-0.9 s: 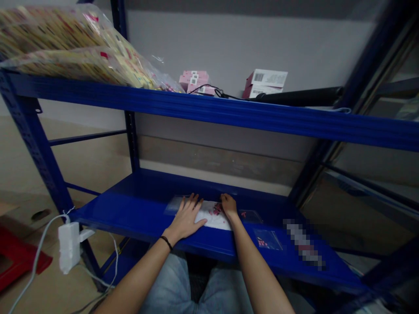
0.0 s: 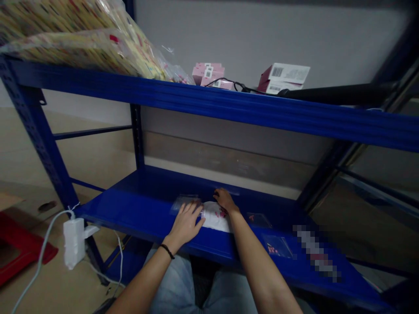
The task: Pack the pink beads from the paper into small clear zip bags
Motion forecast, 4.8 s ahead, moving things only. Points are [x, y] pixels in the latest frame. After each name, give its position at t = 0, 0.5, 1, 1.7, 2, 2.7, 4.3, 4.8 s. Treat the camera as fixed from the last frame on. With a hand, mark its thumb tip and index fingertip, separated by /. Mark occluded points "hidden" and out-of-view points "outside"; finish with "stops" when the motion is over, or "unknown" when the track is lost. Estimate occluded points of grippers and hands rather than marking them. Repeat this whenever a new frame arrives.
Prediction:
small clear zip bag with pink beads: [278, 247] [278, 247] [278, 247] [278, 247] [278, 247] [278, 247] [273, 245] [281, 238]
left hand: [204, 219]/[205, 207] [201, 218]/[202, 206] [200, 216]/[204, 200] [189, 212]/[195, 191] [185, 209]/[190, 199] [184, 211]/[188, 202] [179, 207]/[180, 202] [182, 208]/[183, 204]
right hand: [216, 196]/[214, 193] [246, 218]/[243, 216] [242, 217]/[241, 217] [240, 217]/[237, 215] [240, 216]/[238, 217] [224, 203]/[222, 206] [284, 244]/[286, 248] [294, 240]/[294, 243]

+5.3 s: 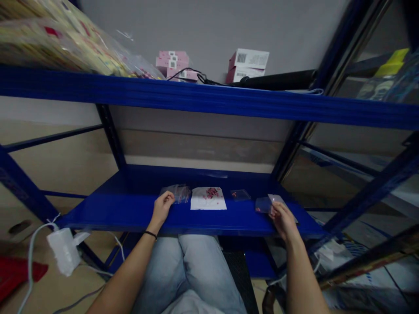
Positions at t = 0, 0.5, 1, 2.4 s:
small clear zip bag with pink beads: [264, 205] [264, 203] [265, 204] [242, 205]
left hand: [174, 199]/[174, 201] [176, 200]/[173, 202] [182, 205]/[179, 206] [244, 201]/[244, 204]
right hand: [271, 204]/[273, 206] [267, 201]/[270, 205] [268, 202]/[270, 206] [243, 203]/[243, 205]

